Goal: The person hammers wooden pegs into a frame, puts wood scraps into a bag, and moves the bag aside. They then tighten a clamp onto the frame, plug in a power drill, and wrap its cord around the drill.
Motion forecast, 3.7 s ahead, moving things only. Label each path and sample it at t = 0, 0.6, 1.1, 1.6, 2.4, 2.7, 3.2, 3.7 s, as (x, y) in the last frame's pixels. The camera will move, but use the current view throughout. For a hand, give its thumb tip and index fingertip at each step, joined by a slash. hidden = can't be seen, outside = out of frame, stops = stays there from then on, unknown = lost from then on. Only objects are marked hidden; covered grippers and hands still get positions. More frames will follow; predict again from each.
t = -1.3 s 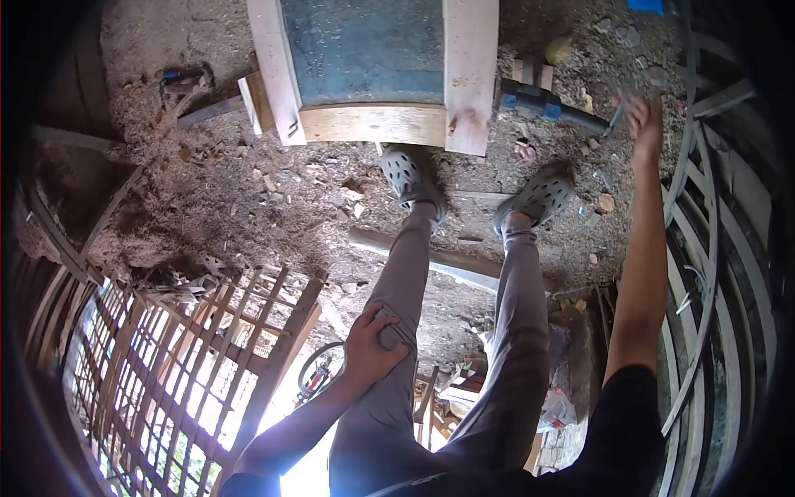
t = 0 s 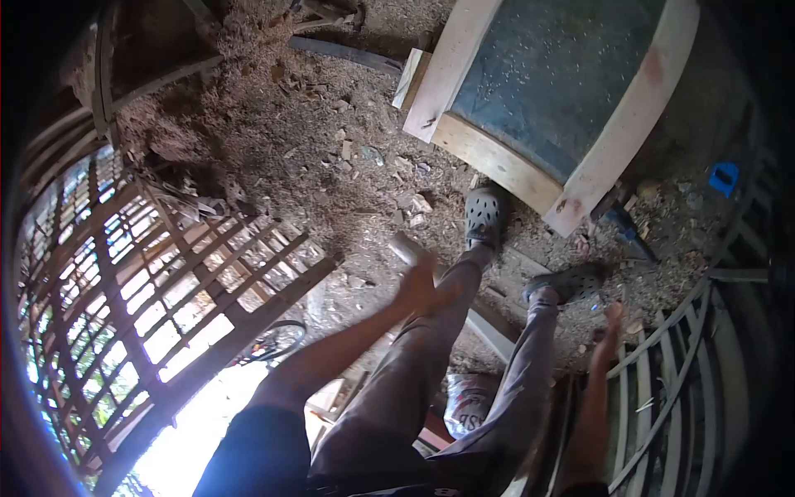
small wooden block: (411, 80) (411, 80) (413, 77) (404, 63) (160, 232) (89, 252) hidden hidden
left hand: (450, 282)/(431, 249) (408, 95)/(396, 90) (407, 107)/(397, 98) (395, 81)/(382, 79) (157, 237)/(161, 249) (84, 248)/(98, 255) (405, 416)/(389, 366) (456, 440)/(432, 411)
right hand: (615, 323)/(608, 311) (562, 375)/(566, 366) (549, 352)/(551, 346) (552, 360)/(553, 351) (580, 403)/(580, 393) (572, 420)/(578, 400) outside/(578, 495) outside

